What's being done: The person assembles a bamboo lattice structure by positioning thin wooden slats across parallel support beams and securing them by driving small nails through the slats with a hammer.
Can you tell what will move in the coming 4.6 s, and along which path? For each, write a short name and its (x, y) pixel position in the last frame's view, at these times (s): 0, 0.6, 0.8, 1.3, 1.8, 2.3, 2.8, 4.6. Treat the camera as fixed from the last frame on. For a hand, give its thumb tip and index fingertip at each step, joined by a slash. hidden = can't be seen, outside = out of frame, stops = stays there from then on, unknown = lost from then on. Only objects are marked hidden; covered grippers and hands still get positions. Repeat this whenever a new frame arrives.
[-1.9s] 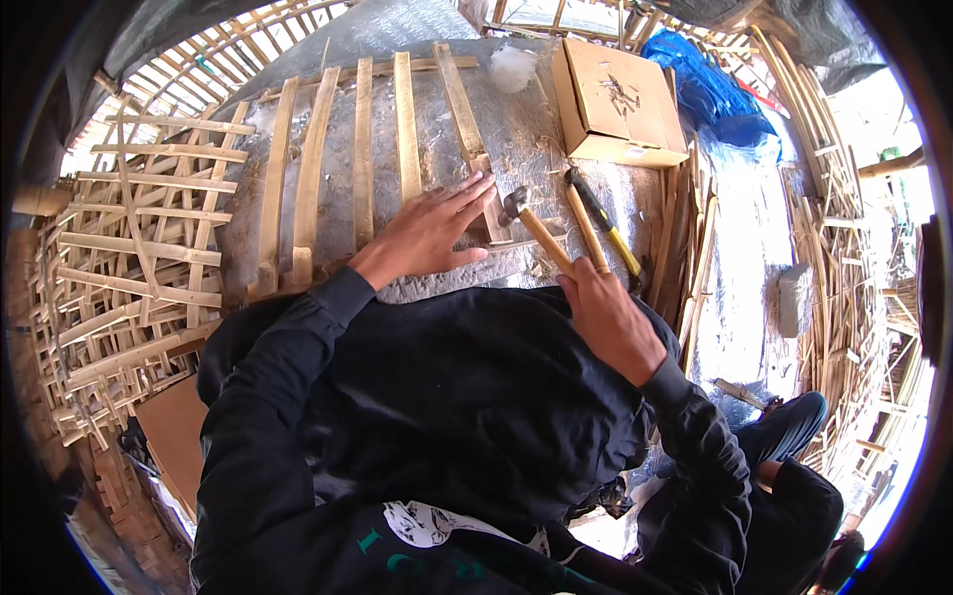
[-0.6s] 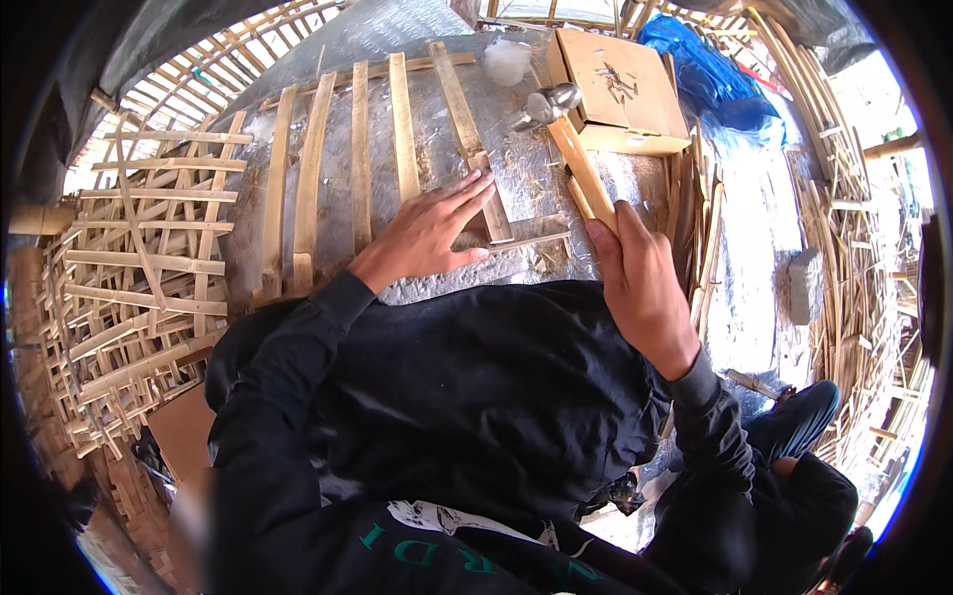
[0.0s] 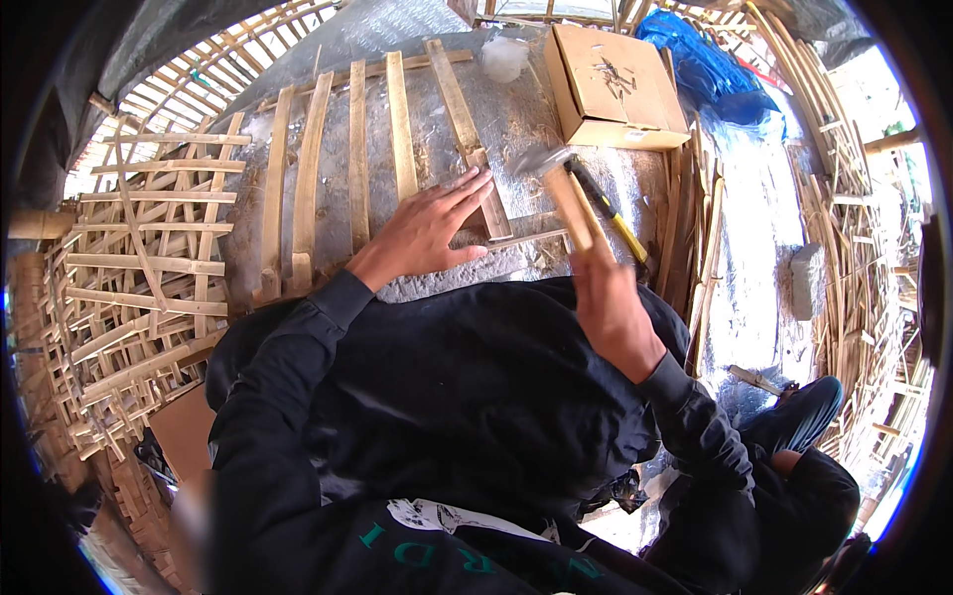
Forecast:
ball-peen hammer with wooden handle: (567, 205) (531, 242) (570, 158) (574, 162) (608, 145) (622, 147) (641, 148) (606, 173)
right hand: (569, 257)/(585, 255) (559, 282)/(573, 276) (586, 232)/(595, 230) (586, 232)/(595, 241) (598, 226)/(608, 234) (610, 217)/(617, 231) (611, 218)/(617, 226) (608, 237)/(616, 250)

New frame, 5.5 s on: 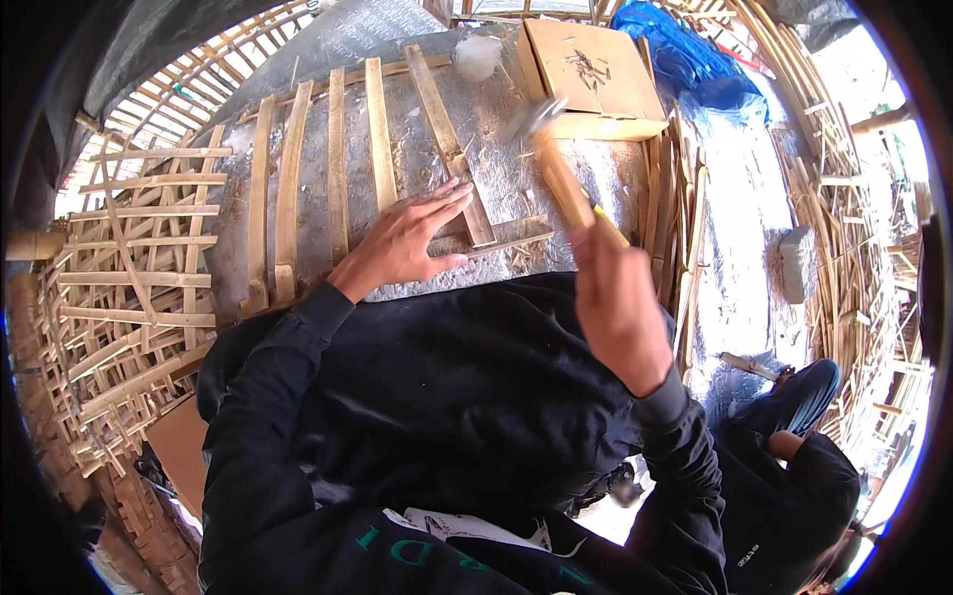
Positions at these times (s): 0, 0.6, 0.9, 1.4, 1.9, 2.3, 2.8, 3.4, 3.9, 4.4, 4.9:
ball-peen hammer with wooden handle: (560, 178) (615, 172) (539, 211) (563, 197) (556, 211) (581, 166) (560, 159) (555, 176) (557, 169) (564, 167) (549, 171)
bamboo frame with five parallel slats: (337, 167) (337, 167) (337, 167) (337, 167) (337, 167) (360, 161) (346, 168) (328, 175) (318, 170) (360, 170) (353, 173)
left hand: (461, 257)/(471, 192) (457, 261)/(465, 197) (459, 263)/(472, 200) (457, 263)/(466, 199) (451, 233)/(443, 177) (286, 219)/(274, 228) (283, 227)/(274, 240) (257, 241)/(248, 256) (254, 242)/(246, 253) (298, 226)/(287, 243) (423, 264)/(405, 231)
right hand: (573, 239)/(590, 250) (571, 248)/(586, 245) (559, 266)/(577, 270) (559, 258)/(578, 271) (555, 247)/(569, 262) (566, 178)/(571, 192) (551, 176)/(563, 189) (548, 203)/(558, 217) (544, 197)/(554, 207) (554, 191)/(564, 202) (542, 196)/(555, 193)

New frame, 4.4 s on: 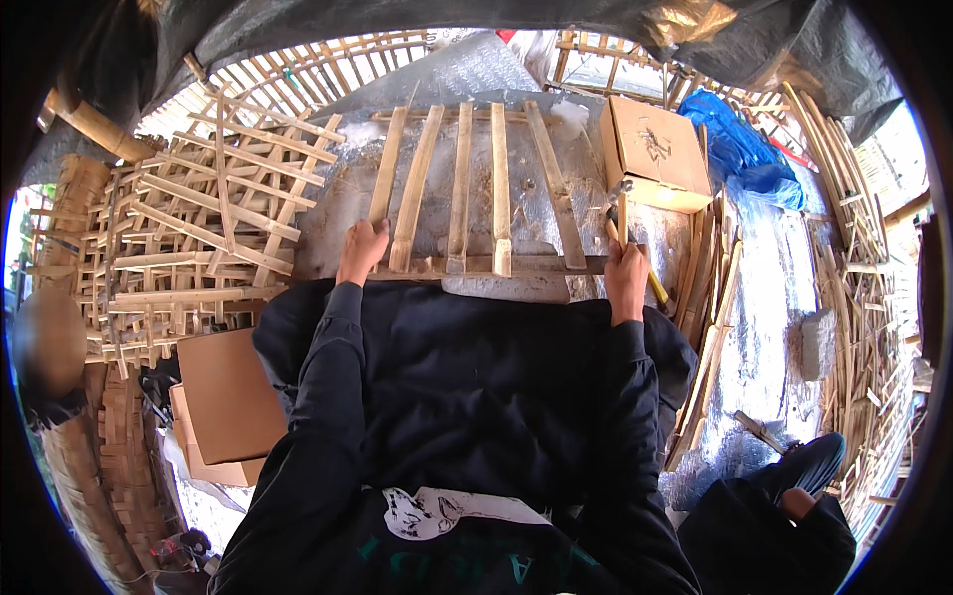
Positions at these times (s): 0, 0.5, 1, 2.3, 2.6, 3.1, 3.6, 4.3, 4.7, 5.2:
ball-peen hammer with wooden handle: (622, 223) (609, 224) (603, 227) (575, 197) (658, 140) (644, 137) (651, 138) (530, 220) (536, 222) (523, 227)
left hand: (387, 221)/(370, 234) (497, 272)/(488, 241) (482, 279)/(492, 249) (496, 261)/(499, 230) (493, 269)/(494, 244) (490, 267)/(490, 250) (498, 262)/(505, 243) (497, 279)/(502, 242) (481, 273)/(504, 238) (503, 255)/(501, 247)
right hand: (612, 241)/(618, 254) (600, 244)/(611, 245) (595, 247)/(605, 252) (582, 218)/(595, 220) (649, 158)/(660, 159) (645, 156)/(652, 154) (645, 154)/(652, 160) (511, 264)/(516, 250) (513, 263)/(519, 251) (503, 265)/(511, 251)

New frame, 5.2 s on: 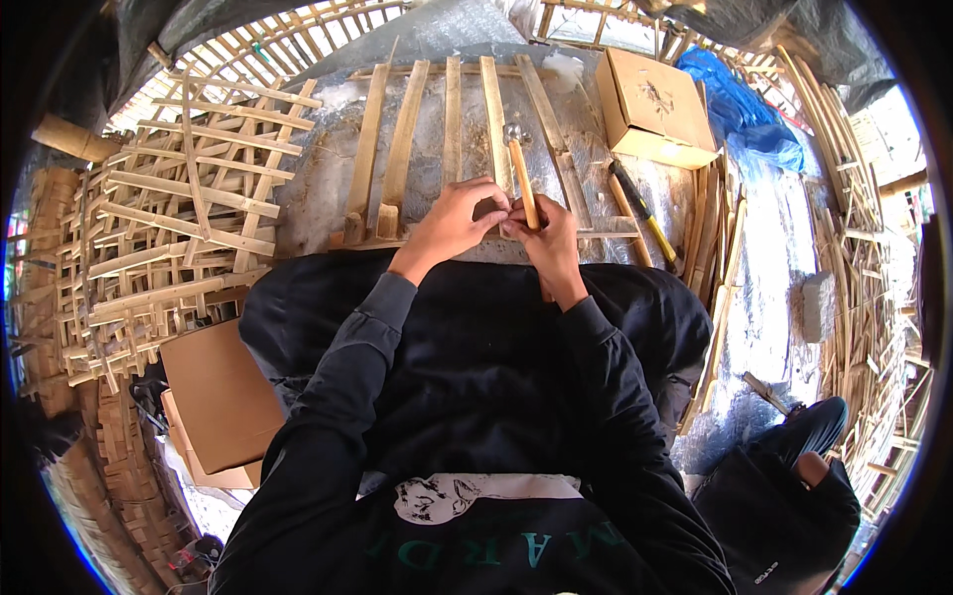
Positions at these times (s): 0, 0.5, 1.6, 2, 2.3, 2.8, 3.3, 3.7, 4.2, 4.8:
ball-peen hammer with wooden handle: (524, 183) (546, 185) (531, 188) (529, 188) (530, 188) (530, 187) (572, 203) (555, 245) stops
right hand: (504, 225)/(513, 210) (518, 228)/(537, 214) (512, 233)/(536, 216) (511, 232)/(535, 218) (510, 232)/(534, 218) (515, 226)/(535, 214) (567, 236)/(553, 222) (562, 290)/(571, 283) (561, 287)/(570, 276) (566, 290)/(573, 276)

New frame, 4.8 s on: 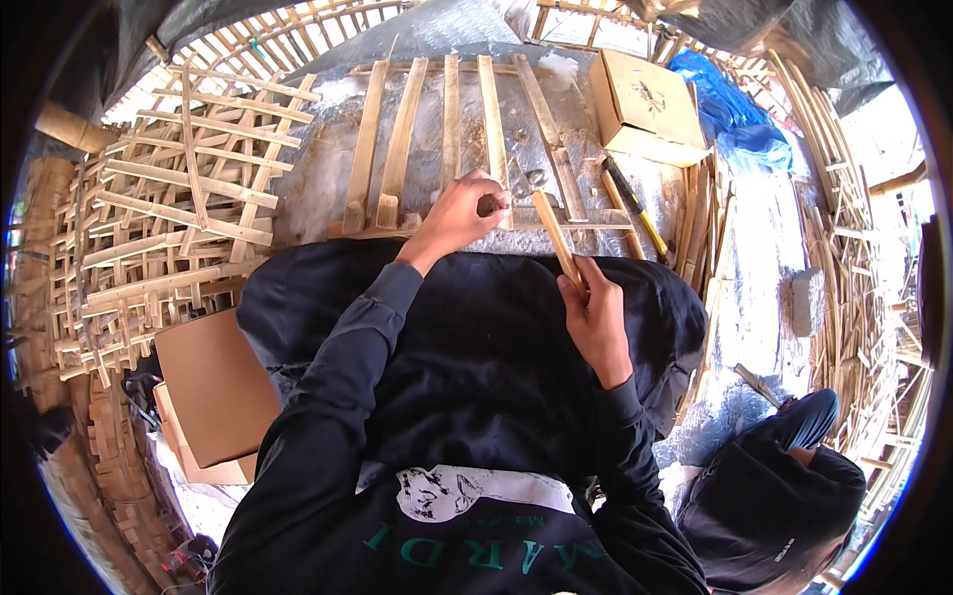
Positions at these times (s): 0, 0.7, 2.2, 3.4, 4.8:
ball-peen hammer with wooden handle: (554, 231) (552, 227) (543, 231) (563, 212) (580, 198)
left hand: (505, 211)/(501, 205) (501, 211)/(491, 176) (504, 214)/(492, 187) (503, 215)/(492, 182) (495, 231)/(500, 177)
right hand: (563, 278)/(569, 265) (564, 278)/(570, 261) (568, 277)/(571, 257) (575, 267)/(582, 256) (589, 258)/(597, 241)

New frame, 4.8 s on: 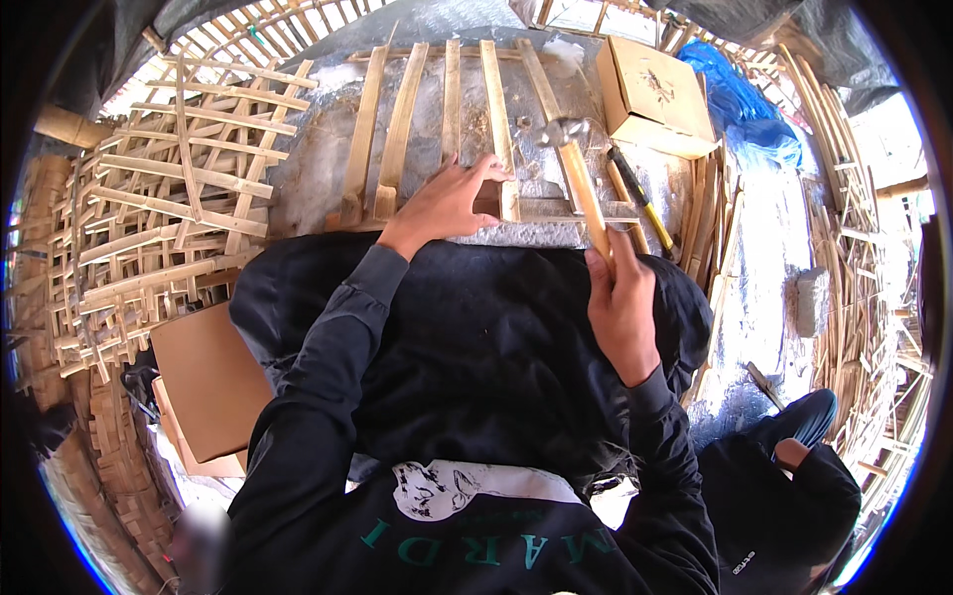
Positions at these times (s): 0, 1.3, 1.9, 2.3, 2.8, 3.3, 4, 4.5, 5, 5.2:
ball-peen hammer with wooden handle: (584, 190) (614, 171) (550, 231) (573, 198) (552, 232) (561, 224) (625, 181) (571, 215) (543, 243) (616, 169)
right hand: (592, 253)/(601, 235) (601, 241)/(617, 231) (578, 276)/(591, 261) (573, 257)/(589, 246) (572, 281)/(581, 265) (578, 272)/(592, 262) (600, 243)/(618, 233) (576, 266)/(589, 259) (562, 288)/(577, 283) (605, 234)/(618, 233)

